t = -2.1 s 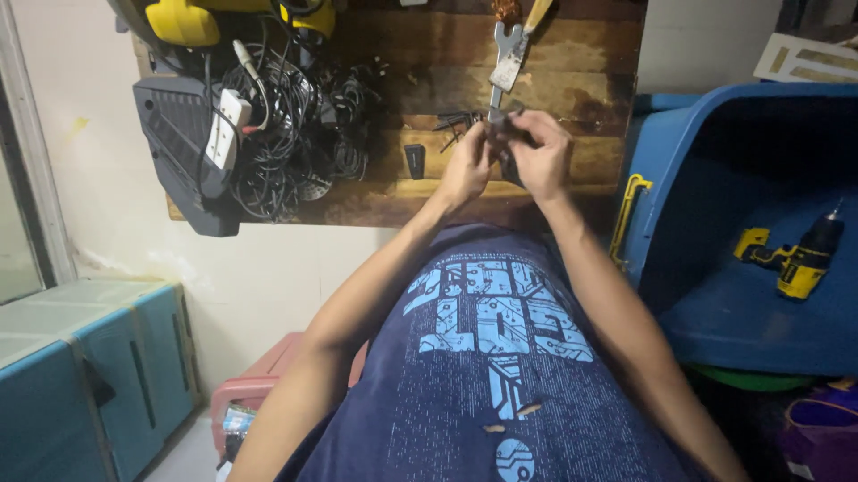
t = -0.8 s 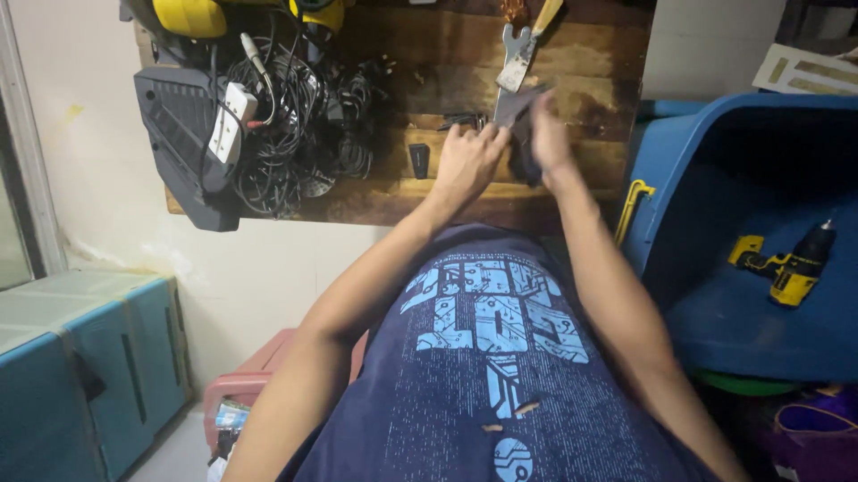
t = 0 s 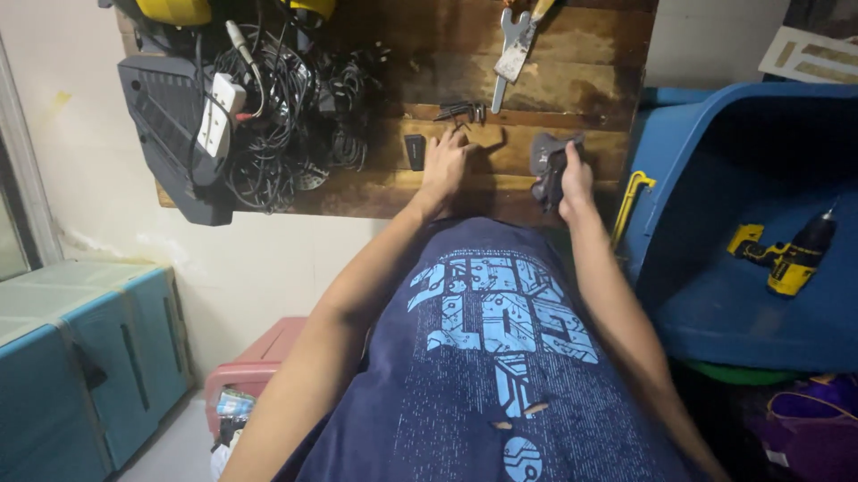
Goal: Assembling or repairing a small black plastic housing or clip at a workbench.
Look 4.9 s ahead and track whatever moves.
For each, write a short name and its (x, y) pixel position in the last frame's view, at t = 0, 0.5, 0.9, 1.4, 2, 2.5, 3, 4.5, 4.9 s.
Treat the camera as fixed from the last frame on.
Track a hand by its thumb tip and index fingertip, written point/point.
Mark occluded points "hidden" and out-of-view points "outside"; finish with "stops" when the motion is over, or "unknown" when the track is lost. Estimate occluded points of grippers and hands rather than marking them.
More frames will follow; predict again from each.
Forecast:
dark grey cloth: (548, 166) (536, 173) (529, 168) (479, 144) (492, 156) (502, 151) (495, 166) (503, 153) (485, 169)
black hex key: hidden hidden (431, 131) (466, 148) (481, 143) (479, 150) hidden hidden hidden
left hand: (468, 156)/(478, 146) (440, 146)/(445, 131) (418, 149)/(419, 136) (472, 148)/(470, 142) (479, 161)/(484, 153) (480, 157)/(479, 142) (458, 146)/(462, 144) (485, 148)/(482, 148) (481, 160)/(481, 151)
right hand: (573, 141)/(552, 154) (557, 147)/(542, 160) (547, 142)/(530, 155) (478, 136)/(471, 140) (490, 130)/(489, 147) (513, 127)/(499, 133) (496, 145)/(484, 157) (500, 140)/(504, 135) (489, 150)/(488, 144)

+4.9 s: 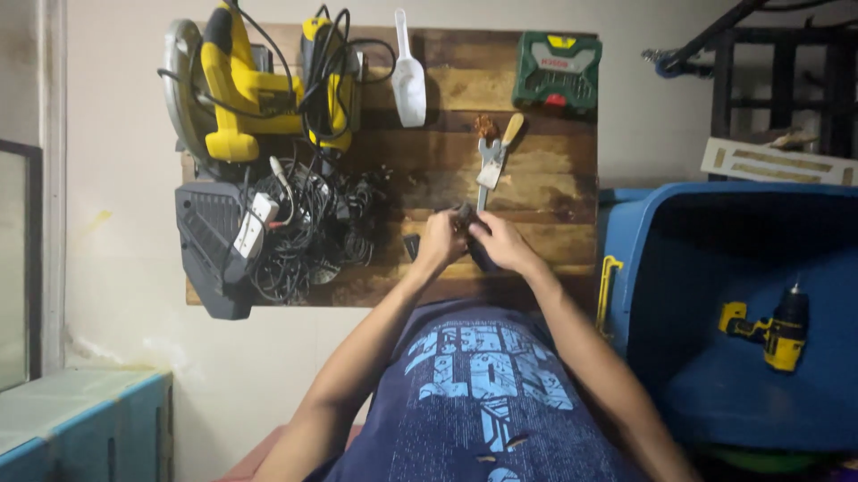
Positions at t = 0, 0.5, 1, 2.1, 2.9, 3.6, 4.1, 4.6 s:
dark grey cloth: (473, 238) (479, 250) (467, 216) (514, 244) (498, 212) (492, 207) (490, 205) (511, 194)
black hex key: hidden hidden hidden hidden (484, 212) (477, 203) (468, 199) (469, 190)
left hand: (468, 230)/(468, 222) (469, 222)/(466, 221) (461, 210)/(455, 216) (437, 218)/(441, 209) (481, 214)/(483, 215) (477, 214)/(483, 215) (472, 208)/(477, 202) (465, 193)/(463, 194)
right hand: (475, 223)/(475, 218) (472, 231)/(467, 237) (467, 219)/(469, 217) (518, 222)/(525, 240) (507, 187)/(495, 194) (490, 186)/(490, 193) (501, 180)/(490, 188) (525, 177)/(524, 187)

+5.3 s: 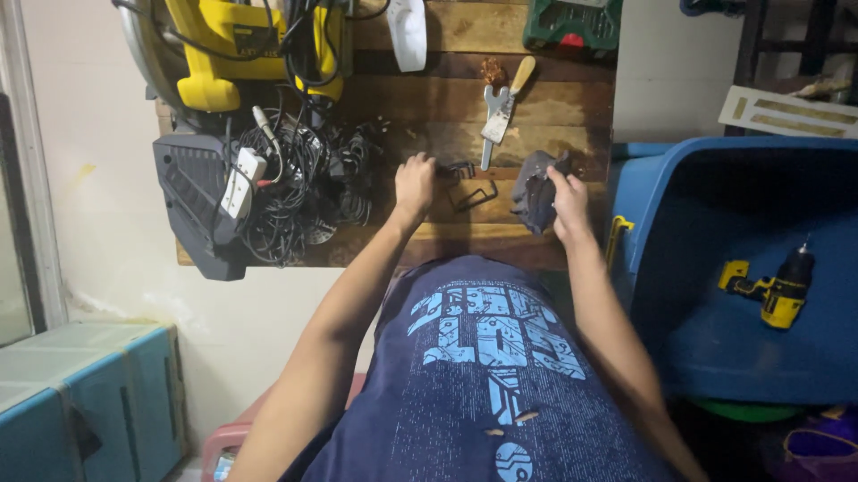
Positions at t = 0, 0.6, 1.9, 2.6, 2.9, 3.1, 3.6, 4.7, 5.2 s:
dark grey cloth: (536, 189) (491, 180) (535, 151) (502, 162) (504, 175) (546, 172) (536, 182) (474, 164) (494, 166)
black hex key: hidden (482, 168) (494, 152) (489, 166) (478, 179) (468, 191) (468, 198) hidden hidden
left hand: (428, 171)/(432, 166) (480, 170)/(481, 168) (487, 158)/(492, 163) (489, 167)/(491, 163) (485, 182)/(482, 183) (462, 193)/(455, 191) (458, 205)/(461, 199) (471, 167)/(474, 168) (481, 171)/(486, 162)
right hand: (551, 169)/(547, 173) (496, 166)/(497, 177) (563, 117)/(546, 126) (520, 140)/(496, 142) (505, 151)/(506, 156) (553, 136)/(543, 146) (544, 150)/(531, 158) (471, 160)/(478, 141) (486, 130)/(486, 122)

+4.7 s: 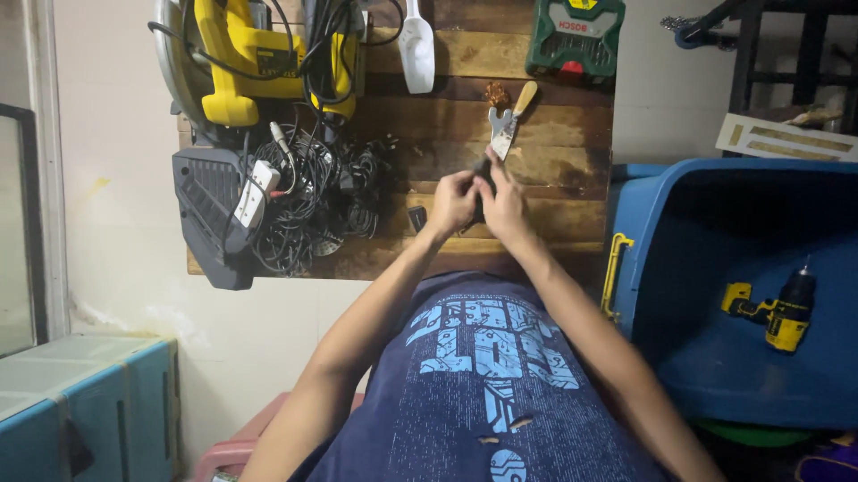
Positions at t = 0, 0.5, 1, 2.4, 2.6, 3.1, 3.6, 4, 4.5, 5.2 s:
dark grey cloth: (481, 179) (501, 181) (504, 183) (500, 200) (533, 206) (524, 216) (489, 161) (498, 166) (516, 173) (538, 172)
black hex key: (473, 183) (489, 179) (491, 170) (460, 175) (459, 196) hidden hidden hidden hidden hidden
black hex key: hidden hidden hidden hidden hidden (455, 177) (472, 176) (487, 173) (497, 173) (503, 164)
left hand: (479, 183)/(481, 183) (488, 186)/(493, 178) (486, 178)/(494, 171) (457, 175)/(453, 167) (448, 196)/(457, 195) (443, 181)/(444, 177) (481, 180)/(481, 174) (486, 178)/(480, 175) (495, 177)/(497, 174) (492, 175)/(496, 176)
right hand: (479, 175)/(486, 157) (494, 147)/(493, 139) (509, 153)/(506, 159) (496, 203)/(498, 193) (525, 187)/(532, 183) (516, 197)/(521, 195) (472, 173)/(473, 151) (505, 157)/(503, 146) (546, 139)/(515, 139) (552, 134)/(533, 142)

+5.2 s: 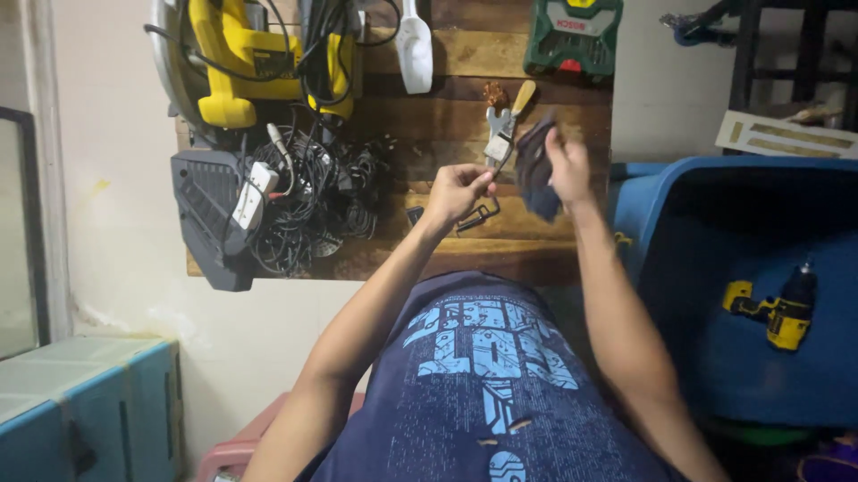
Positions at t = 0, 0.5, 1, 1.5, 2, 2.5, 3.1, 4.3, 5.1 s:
dark grey cloth: (536, 170) (539, 176) (533, 209) (532, 203) (519, 173) (511, 170) (510, 183) (527, 215) (488, 197)
black hex key: (501, 162) (475, 181) (471, 201) hidden hidden hidden hidden hidden hidden
long black hex key: (464, 174) (464, 174) (464, 174) (470, 167) (498, 177) (491, 175) (491, 176) hidden hidden
left hand: (491, 174)/(495, 175) (471, 182)/(474, 182) (455, 206)/(455, 204) (464, 175)/(464, 173) (493, 181)/(494, 180) (490, 180)/(489, 179) (484, 190)/(492, 181) (431, 188)/(434, 170) (481, 184)/(482, 181)
right hand: (550, 131)/(531, 140) (550, 137)/(555, 158) (542, 182)/(540, 197) (536, 182)/(547, 179) (513, 152)/(528, 147) (511, 147)/(522, 135) (504, 166)/(509, 146) (542, 200)/(554, 196) (487, 182)/(497, 170)

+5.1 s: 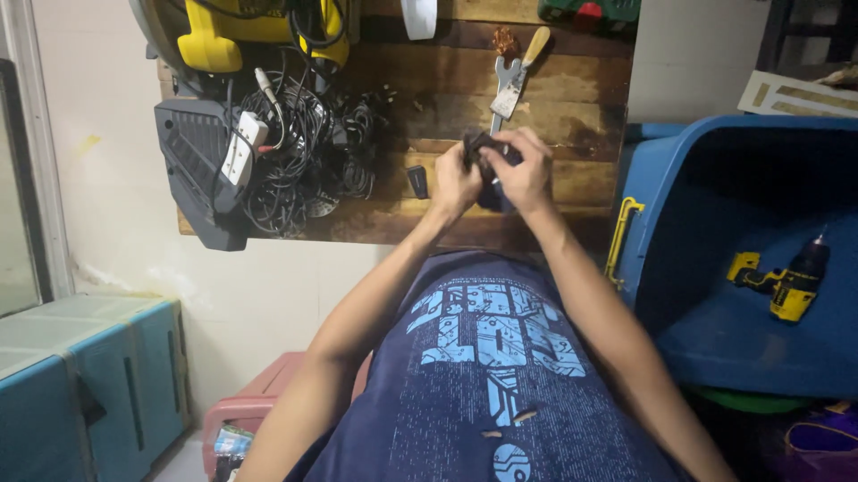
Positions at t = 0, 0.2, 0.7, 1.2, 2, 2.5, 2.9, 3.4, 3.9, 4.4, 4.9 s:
dark grey cloth: (488, 169) (485, 155) (506, 166) (497, 188) (483, 185) stops
black plastic hex key holder: (418, 181) (418, 181) (418, 181) (418, 181) (418, 181) (418, 181) (400, 172) (420, 147) (430, 150) stops
small thin hex key: (473, 158) (474, 151) (477, 148) (478, 172) (473, 167) (443, 171) (464, 165) (484, 142) (468, 148) (461, 151) (459, 153)
left hand: (478, 154)/(480, 151) (466, 146)/(468, 149) (470, 152)/(472, 158) (479, 173)/(480, 173) (468, 166)/(470, 168) (443, 171)/(446, 173) (397, 169)/(396, 159) (442, 153)/(431, 140) (452, 158)/(442, 144) stops
right hand: (485, 151)/(496, 138) (495, 132)/(507, 124) (515, 128)/(517, 123) (495, 162)/(490, 146) (485, 168)/(493, 156) (446, 174)/(445, 171) (468, 162)/(469, 160) (496, 142)/(498, 130) (485, 145)/(483, 141) (481, 148)/(475, 143) (478, 148)/(474, 141)

